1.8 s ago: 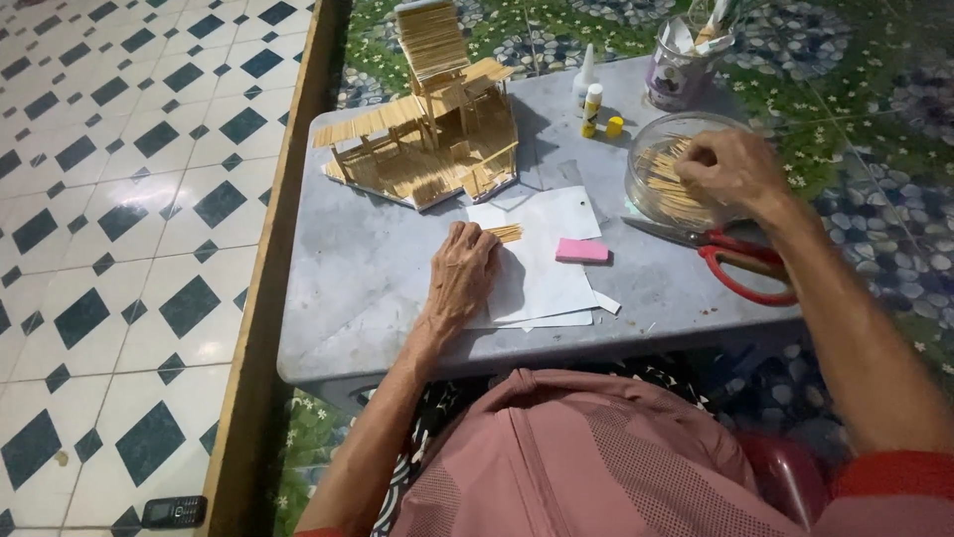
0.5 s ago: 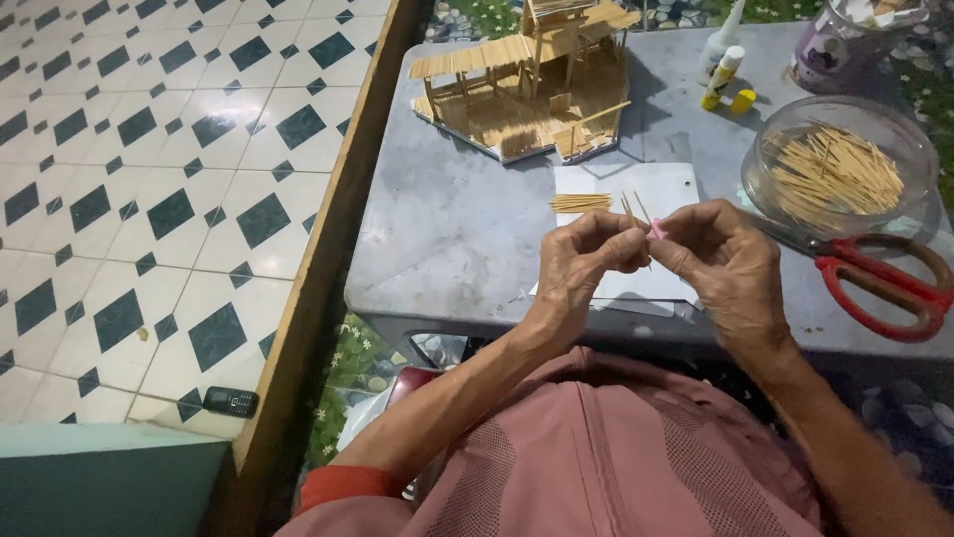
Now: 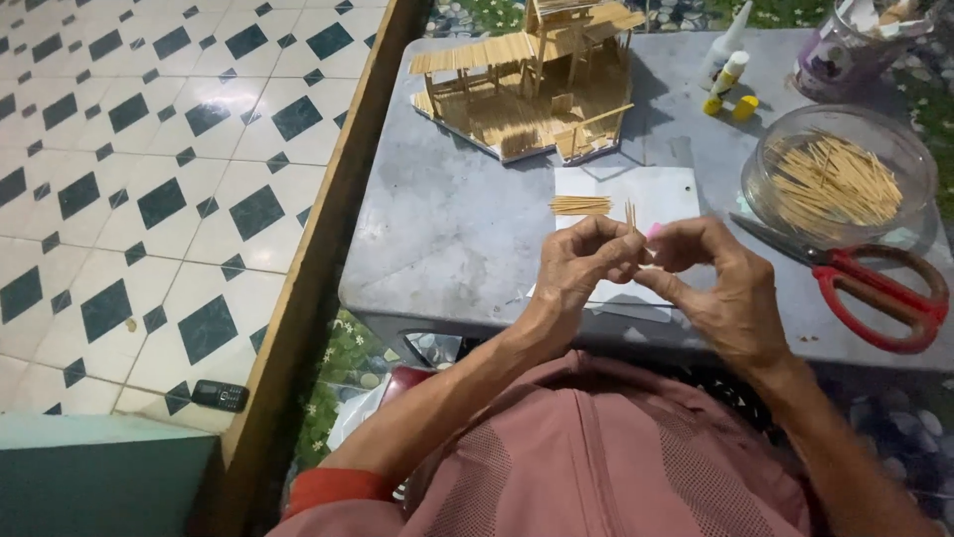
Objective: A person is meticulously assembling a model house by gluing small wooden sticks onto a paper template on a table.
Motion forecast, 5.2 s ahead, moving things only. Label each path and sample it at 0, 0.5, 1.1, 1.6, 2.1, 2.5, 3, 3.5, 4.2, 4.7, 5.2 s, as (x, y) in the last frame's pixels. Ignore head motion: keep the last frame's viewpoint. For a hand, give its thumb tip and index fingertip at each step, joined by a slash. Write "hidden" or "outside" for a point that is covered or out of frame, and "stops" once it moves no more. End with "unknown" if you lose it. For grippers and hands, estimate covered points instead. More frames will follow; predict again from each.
pink sanding block: (656, 231) (656, 231) (670, 240) (675, 227) (647, 237) (658, 242) (658, 242) (660, 246) (647, 240) (613, 258) (640, 248)
small bunch of toothpicks: (632, 227) (650, 256) (642, 261) (620, 251) (621, 255) (627, 269) (620, 248) (628, 258) (620, 254) (625, 256) (622, 267)
left hand: (635, 236)/(636, 249) (655, 253)/(645, 264) (640, 275)/(639, 274) (620, 263)/(613, 266) (622, 262)/(615, 267) (601, 269)/(605, 273) (633, 263)/(627, 264) (629, 276)/(628, 275) (622, 267)/(614, 272) (618, 278)/(618, 272) (624, 276)/(624, 285)
right hand: (634, 278)/(655, 238) (638, 302)/(648, 219) (680, 247)/(683, 225) (688, 244)/(694, 217) (664, 251)/(661, 227) (643, 275)/(640, 250) (625, 272)/(625, 273) (673, 245)/(671, 237) (670, 246)/(655, 222) (644, 270)/(624, 244) (660, 265)/(664, 230)

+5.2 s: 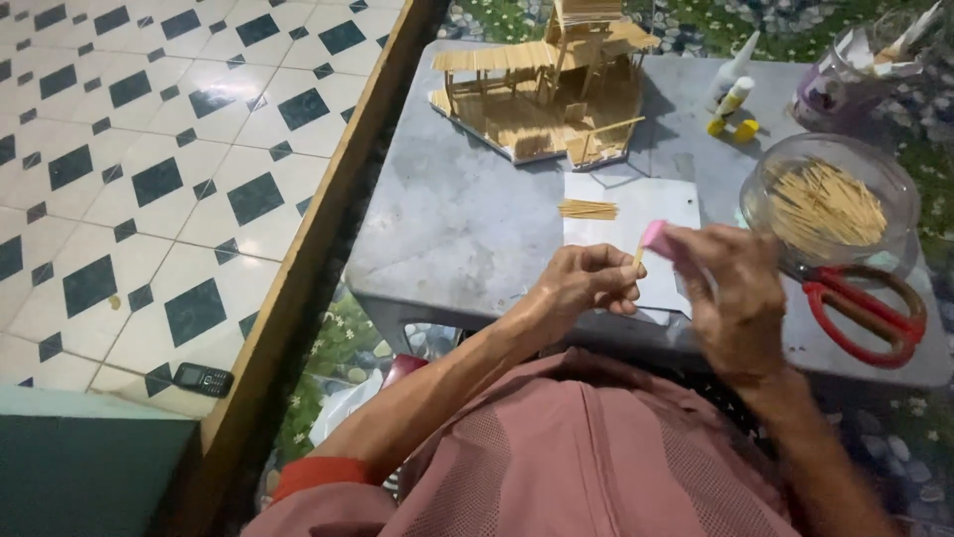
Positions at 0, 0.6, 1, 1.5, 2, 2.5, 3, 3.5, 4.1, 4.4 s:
pink sanding block: (660, 239) (651, 246) (663, 240) (670, 245) (677, 250) (683, 254) (678, 247) (636, 257) (663, 248) (668, 248)
left hand: (640, 268)/(638, 277) (638, 274)/(633, 276) (635, 277)/(631, 273) (644, 277)/(638, 278) (649, 276)/(642, 277) (631, 286)/(638, 279) (630, 283)/(633, 278) (633, 278)/(626, 272) (634, 280)/(632, 275) (639, 273)/(630, 279)
right hand: (673, 259)/(681, 225) (667, 266)/(668, 232) (685, 260)/(669, 238) (632, 302)/(649, 231) (624, 310)/(649, 228) (691, 268)/(693, 241) (692, 261)/(691, 234) (657, 274)/(653, 244) (671, 268)/(675, 241) (674, 266)/(680, 237)

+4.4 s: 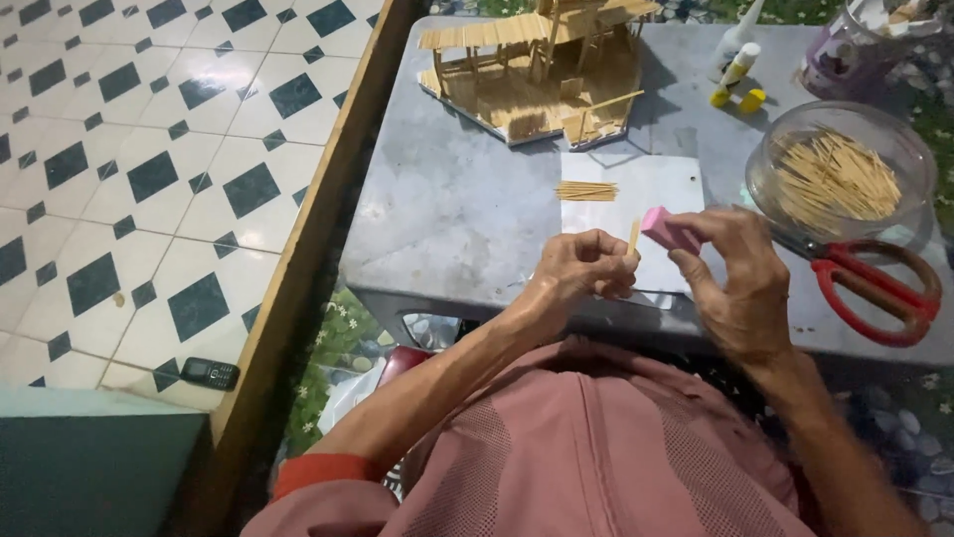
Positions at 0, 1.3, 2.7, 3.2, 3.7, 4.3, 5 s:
pink sanding block: (668, 230) (688, 234) stops
small bunch of toothpicks: (632, 243) (645, 266) (588, 204) stops
left hand: (635, 258)/(626, 264) (630, 264)/(629, 270) (565, 225)/(577, 218) (562, 224)/(582, 207) (566, 224)/(582, 212) (567, 223)/(585, 216) (679, 262)/(672, 249)
right hand: (672, 250)/(678, 220) (660, 268)/(671, 265) (613, 197)/(614, 188) (844, 164)/(842, 164) (802, 183)/(817, 184) (816, 169)/(821, 170) (660, 242)/(664, 242)

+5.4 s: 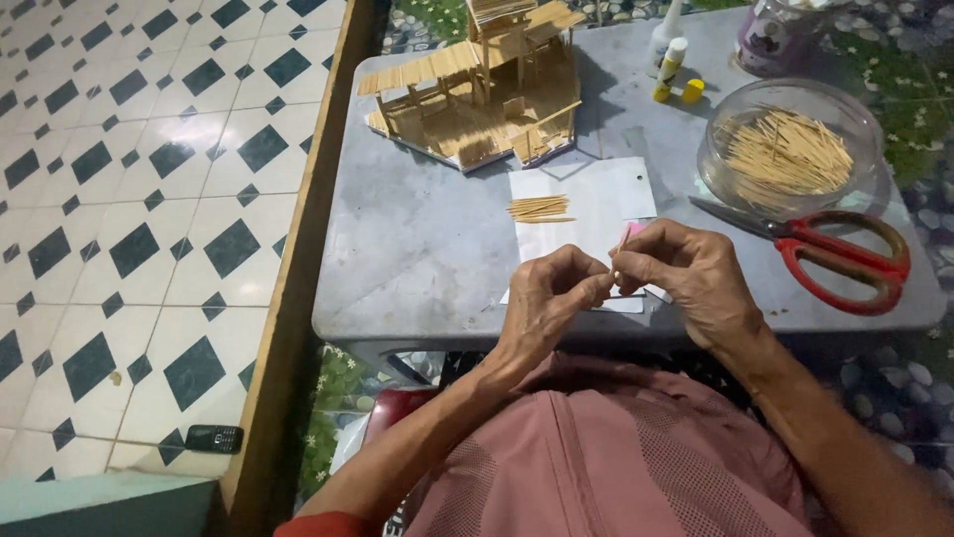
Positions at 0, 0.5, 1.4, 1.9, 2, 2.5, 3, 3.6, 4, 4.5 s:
small bunch of toothpicks: (619, 255) (616, 265) (597, 258) (572, 246) (576, 245) (571, 242) (574, 242) (577, 244) (597, 264) (602, 264)
left hand: (613, 279)/(608, 281) (603, 259)/(612, 277) (601, 267)/(598, 267) (567, 257)/(569, 260) (572, 260)/(571, 260) (570, 250)/(567, 251) (570, 250)/(567, 252) (572, 252)/(569, 253) (592, 260)/(591, 266) (599, 270)/(600, 271)
right hand: (607, 256)/(618, 253) (610, 253)/(620, 256) (627, 237)/(635, 245) (807, 130)/(802, 126) (791, 153)/(784, 147) (745, 143)/(751, 148) (748, 157)/(755, 161) (787, 100)/(799, 100) (631, 236)/(636, 237) (605, 246)/(611, 249)

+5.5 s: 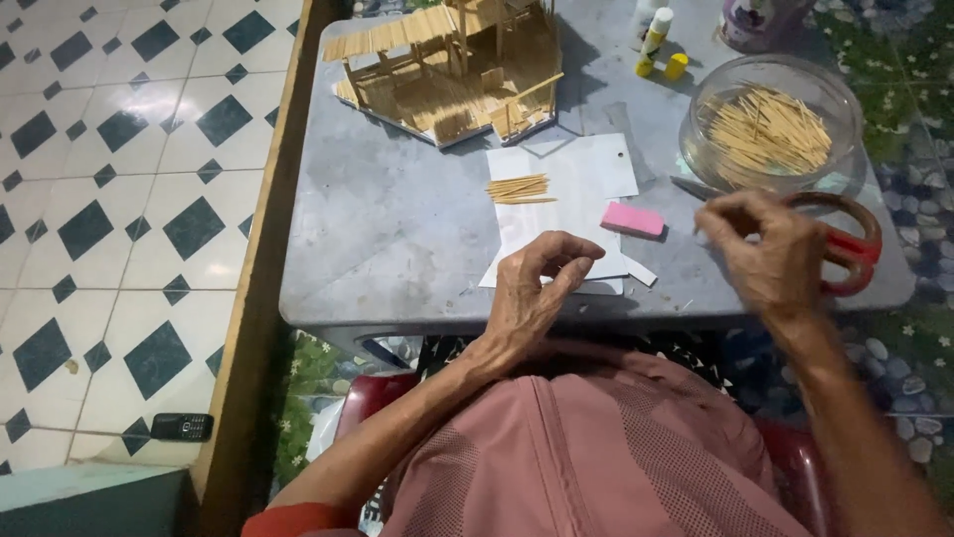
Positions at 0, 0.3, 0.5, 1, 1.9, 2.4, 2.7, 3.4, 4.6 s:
pink sanding block: (632, 221) (632, 221) (632, 221) (634, 221) (567, 238) (618, 204) (616, 203) (570, 233) (632, 218)
small bunch of toothpicks: (602, 252) (612, 256) (596, 243) (577, 235) (575, 232) (570, 237) (572, 235) (570, 234) (542, 227)
left hand: (582, 261)/(598, 257) (602, 270)/(606, 255) (589, 262)/(586, 261) (567, 258)/(573, 253) (567, 266)/(566, 260) (573, 252)/(568, 260) (573, 250)/(571, 258) (557, 258)/(554, 265) (555, 243)/(553, 248)
right hand: (702, 214)/(709, 212) (618, 255)/(625, 256) (592, 249)/(603, 248) (639, 236)/(641, 206) (595, 238)/(568, 229) (610, 252)/(625, 193) (621, 222)/(624, 189) (588, 248)/(576, 222) (626, 250)/(622, 208)

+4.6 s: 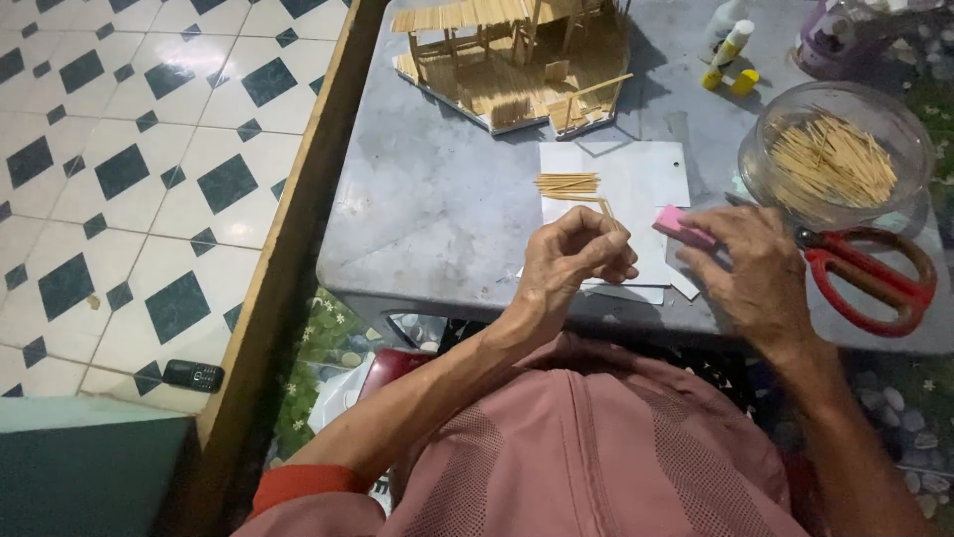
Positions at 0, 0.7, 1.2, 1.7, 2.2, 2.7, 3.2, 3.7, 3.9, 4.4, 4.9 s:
pink sanding block: (683, 227) (685, 223) (669, 223) (671, 216) (636, 232) (627, 238) (668, 214) (690, 217) stops
small bunch of toothpicks: (610, 219) (620, 231) (622, 236) (627, 239) (626, 244) (632, 235) (628, 236) (577, 179) (583, 175) stops
left hand: (623, 237)/(617, 242) (621, 254)/(618, 250) (618, 256)/(622, 253) (627, 259)/(616, 261) (626, 254)/(621, 260) (628, 253)/(616, 261) (625, 252)/(621, 258) (562, 181)/(559, 190) (571, 170)/(566, 172) stops
right hand: (681, 256)/(684, 213) (695, 235)/(693, 210) (671, 237)/(681, 203) (677, 228)/(678, 204) (651, 250)/(643, 223) (642, 261)/(632, 226) (677, 233)/(680, 202) (694, 231)/(694, 203) stops

